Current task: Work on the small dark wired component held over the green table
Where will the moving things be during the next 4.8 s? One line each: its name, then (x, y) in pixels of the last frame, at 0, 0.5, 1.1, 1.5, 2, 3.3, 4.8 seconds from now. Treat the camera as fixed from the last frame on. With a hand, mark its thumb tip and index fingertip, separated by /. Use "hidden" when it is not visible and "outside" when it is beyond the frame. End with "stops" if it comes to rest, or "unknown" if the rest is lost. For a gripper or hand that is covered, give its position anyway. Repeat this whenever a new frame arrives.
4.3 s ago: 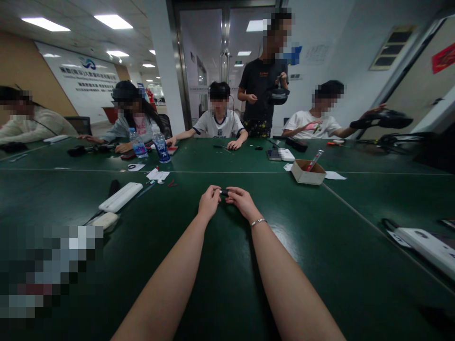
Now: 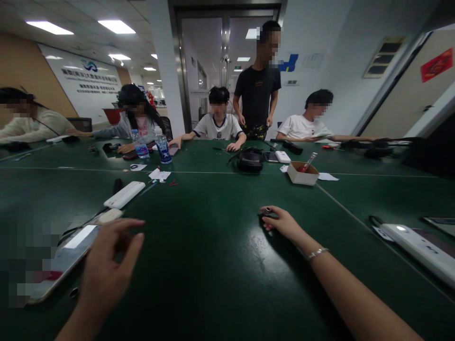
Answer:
small dark component with silver end: (267, 212) (231, 193) (228, 192) stops
right hand: (262, 219)/(261, 210) (229, 197)/(227, 193) (227, 196)/(225, 191) (227, 197)/(227, 192) (229, 193)/(230, 188) (226, 193)/(226, 186) (229, 186)/(228, 188)

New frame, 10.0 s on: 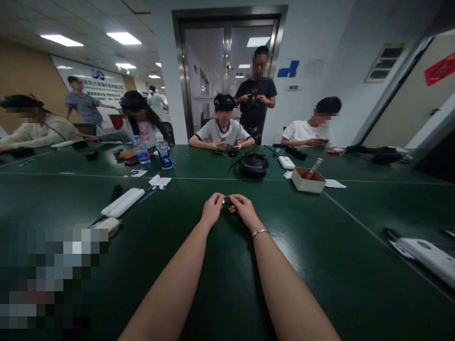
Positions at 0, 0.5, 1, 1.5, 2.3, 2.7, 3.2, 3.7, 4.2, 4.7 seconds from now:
right hand: (229, 197)/(228, 198) (229, 198)/(229, 198) (229, 198)/(229, 198) (229, 197)/(229, 197) (229, 197)/(229, 198) (229, 197)/(229, 198) (230, 197)/(230, 197) (230, 196)/(230, 197) (230, 196)/(231, 197) (228, 206)/(226, 201)

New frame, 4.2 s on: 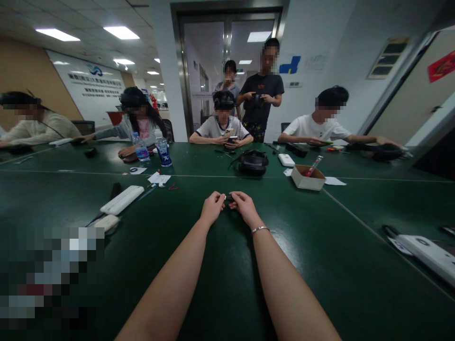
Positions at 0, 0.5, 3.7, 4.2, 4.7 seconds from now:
right hand: (230, 194)/(230, 194) (228, 204)/(225, 198) unknown

